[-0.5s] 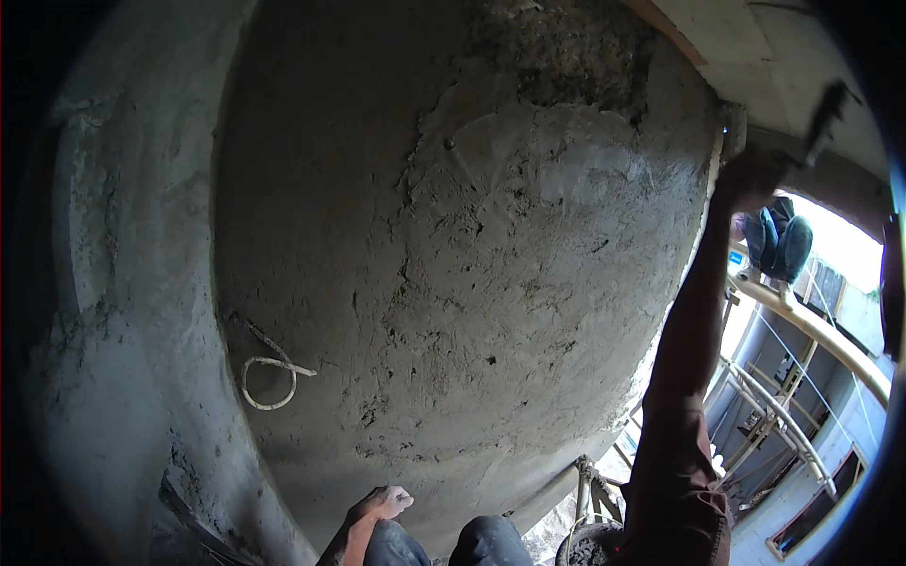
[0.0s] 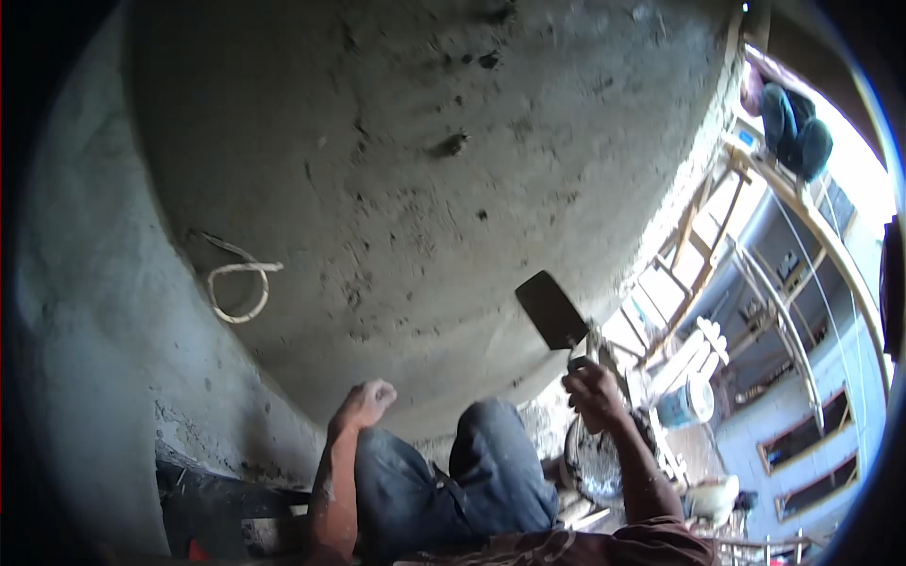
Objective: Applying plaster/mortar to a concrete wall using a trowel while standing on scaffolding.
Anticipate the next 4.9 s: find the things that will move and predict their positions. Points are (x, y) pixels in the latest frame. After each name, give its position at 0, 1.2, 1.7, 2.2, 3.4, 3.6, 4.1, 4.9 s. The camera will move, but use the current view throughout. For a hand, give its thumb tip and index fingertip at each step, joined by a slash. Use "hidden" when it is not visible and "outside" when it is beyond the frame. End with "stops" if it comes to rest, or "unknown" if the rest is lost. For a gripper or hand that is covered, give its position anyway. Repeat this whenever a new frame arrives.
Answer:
steel trowel with wooden handle: (556, 320) (612, 429) (874, 288) outside (584, 474) (599, 465) (670, 386) outside
left hand: (389, 393)/(386, 391) (413, 381)/(405, 377) (413, 386)/(404, 387) (414, 372)/(407, 372) (406, 385)/(398, 380) (413, 385)/(406, 380) (418, 385)/(410, 384) (415, 369)/(407, 370)
right hand: (564, 381)/(566, 372) (616, 449)/(612, 454) (847, 261)/(846, 260) outside (594, 468)/(589, 477) (605, 478)/(601, 484) (664, 408)/(653, 414) outside

